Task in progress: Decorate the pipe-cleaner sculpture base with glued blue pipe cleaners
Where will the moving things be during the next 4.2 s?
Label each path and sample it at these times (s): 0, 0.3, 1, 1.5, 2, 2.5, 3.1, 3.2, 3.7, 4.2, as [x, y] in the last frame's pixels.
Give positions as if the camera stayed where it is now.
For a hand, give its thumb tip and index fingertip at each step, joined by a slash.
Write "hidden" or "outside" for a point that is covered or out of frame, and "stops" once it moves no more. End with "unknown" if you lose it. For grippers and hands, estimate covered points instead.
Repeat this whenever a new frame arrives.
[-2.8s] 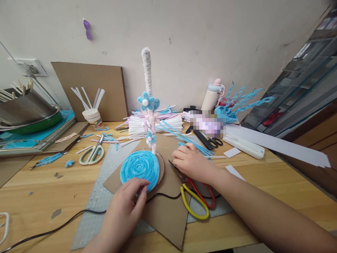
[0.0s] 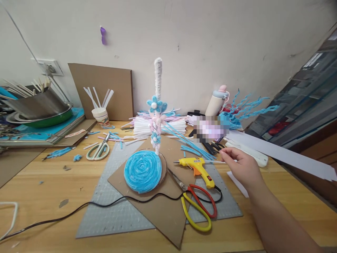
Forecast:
pipe-cleaner sculpture with blue spiral base: [156, 132] [156, 132] [156, 132] [156, 132] [156, 130] [151, 126] [153, 136] stops
short blue pipe cleaner: hidden hidden hidden hidden hidden hidden [173, 166] [164, 176] [167, 178] [167, 182]
short blue pipe cleaner: hidden hidden hidden hidden hidden hidden [174, 167] [165, 178] [173, 172] [170, 180]
short blue pipe cleaner: hidden hidden hidden hidden hidden hidden [173, 168] [164, 179] [172, 175] [169, 182]
right hand: [222, 153]/[221, 155] [219, 153]/[219, 156] [209, 160]/[205, 155] [191, 181]/[189, 185] [206, 169]/[205, 172] [190, 151]/[190, 151] [174, 163]/[176, 164] [165, 172]/[169, 174] [172, 163]/[177, 158] [163, 184]/[163, 179]

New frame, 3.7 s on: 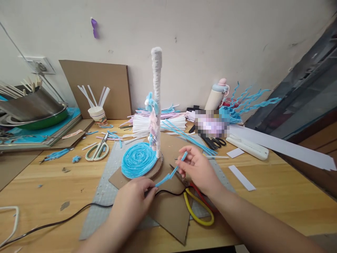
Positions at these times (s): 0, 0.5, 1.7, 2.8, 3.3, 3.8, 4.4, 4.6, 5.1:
yellow hot glue gun: [198, 161] [198, 161] [253, 140] [333, 216] [186, 176] [180, 161] [178, 161] [177, 162] [173, 168]
scissors with red and yellow handles: [191, 193] [191, 193] [191, 193] [207, 172] [195, 168] stops
short blue pipe cleaner: [170, 175] [169, 180] [151, 162] [216, 173] [140, 157] [148, 158] [145, 155] stops
short blue pipe cleaner: [175, 169] [168, 179] stops
short blue pipe cleaner: [174, 171] [168, 181] stops
left hand: [156, 186]/[155, 194] [157, 189]/[160, 194] [143, 167]/[142, 170] [205, 170]/[207, 172] [135, 153]/[133, 156] [145, 159]/[144, 162] [142, 156]/[141, 158] [143, 156]/[141, 159] [143, 157]/[140, 161]
right hand: [174, 161]/[179, 155] [166, 182]/[165, 176] [233, 146]/[232, 143] outside/[296, 218] [179, 184]/[177, 184] [175, 167]/[181, 175] [172, 165]/[173, 168] [172, 166]/[171, 169] [168, 173]/[170, 176]

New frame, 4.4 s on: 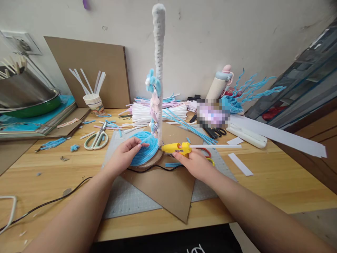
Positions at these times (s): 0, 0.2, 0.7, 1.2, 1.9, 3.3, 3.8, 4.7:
yellow hot glue gun: [179, 149] [179, 150] [175, 156] [170, 162] [169, 165] [178, 152] [202, 173] [193, 178]
short blue pipe cleaner: [146, 143] [146, 143] [145, 143] [145, 143] [145, 143] [145, 143] [149, 151] [156, 154]
left hand: [144, 144]/[141, 146] [144, 144]/[141, 147] [144, 145]/[141, 149] [144, 146]/[142, 149] [143, 146]/[142, 149] [144, 145]/[142, 149] [142, 156]/[142, 159] [152, 166]/[153, 171]
right hand: [174, 153]/[174, 156] [173, 154]/[172, 157] [170, 160]/[171, 163] [165, 168]/[165, 167] [164, 170]/[161, 166] [173, 156]/[174, 156] [205, 177]/[204, 184] [171, 152]/[164, 154]

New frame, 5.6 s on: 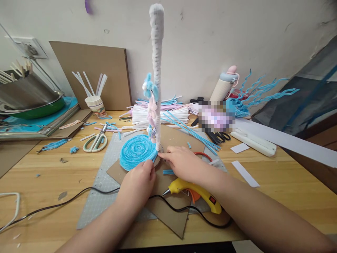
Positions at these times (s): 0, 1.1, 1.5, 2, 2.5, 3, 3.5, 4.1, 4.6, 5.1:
short blue pipe cleaner: [154, 159] [149, 164] stops
left hand: [150, 170]/[151, 174] [141, 173]/[138, 177] [138, 172]/[139, 172] [138, 169]/[139, 169] [136, 169]/[139, 169] [135, 168]/[153, 159] [136, 168]/[152, 162] [135, 169]/[153, 161] [143, 168]/[152, 163] [146, 165]/[152, 162]

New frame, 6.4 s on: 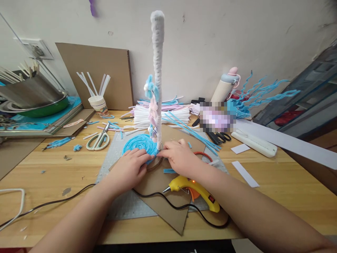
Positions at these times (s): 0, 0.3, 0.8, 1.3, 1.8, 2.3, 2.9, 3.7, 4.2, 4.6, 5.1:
left hand: [145, 165]/[153, 161] [143, 166]/[153, 161] [141, 167]/[154, 161] [140, 168]/[154, 161] [140, 168]/[154, 160] [144, 167]/[149, 165] [146, 164]/[148, 166] [146, 164]/[148, 166] [145, 164]/[148, 165] [148, 162]/[150, 162] [158, 166]/[162, 168]
right hand: [170, 155]/[156, 158] [173, 158]/[162, 159] [172, 163]/[162, 166] [169, 167]/[160, 171] [169, 160]/[161, 166] [166, 162]/[153, 158] [169, 155]/[160, 157] [169, 155]/[159, 156] [205, 140]/[202, 141] [200, 138]/[200, 138] [198, 188]/[208, 189]

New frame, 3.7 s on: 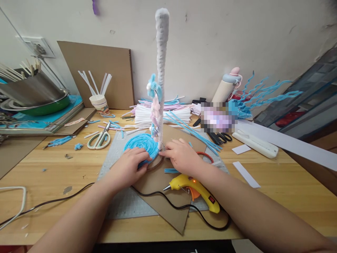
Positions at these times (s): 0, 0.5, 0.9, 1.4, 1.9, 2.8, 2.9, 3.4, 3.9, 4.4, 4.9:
yellow hot glue gun: [192, 185] [192, 185] [192, 185] [192, 185] [226, 182] [195, 154] [194, 154] [196, 153] stops
short blue pipe cleaner: [171, 169] [171, 169] [171, 169] [171, 169] [179, 166] [157, 159] [157, 159] [136, 148] [149, 138] [152, 142] [151, 142]
left hand: [147, 164]/[149, 165] [146, 164]/[149, 164] [149, 161]/[151, 161] [159, 166]/[163, 168] [166, 173]/[164, 176] [148, 168]/[148, 172] [149, 168]/[150, 172] [137, 161]/[139, 157] [146, 142]/[146, 145] [150, 147]/[151, 152] [150, 147]/[150, 151]
right hand: [170, 155]/[160, 156] [206, 140]/[203, 141] [201, 138]/[201, 138] [199, 188]/[209, 189] [228, 202]/[222, 196] [186, 157]/[186, 165] [184, 159]/[186, 166] [198, 149]/[202, 159] [163, 161]/[161, 152] [162, 159]/[159, 154] [163, 159]/[160, 156]

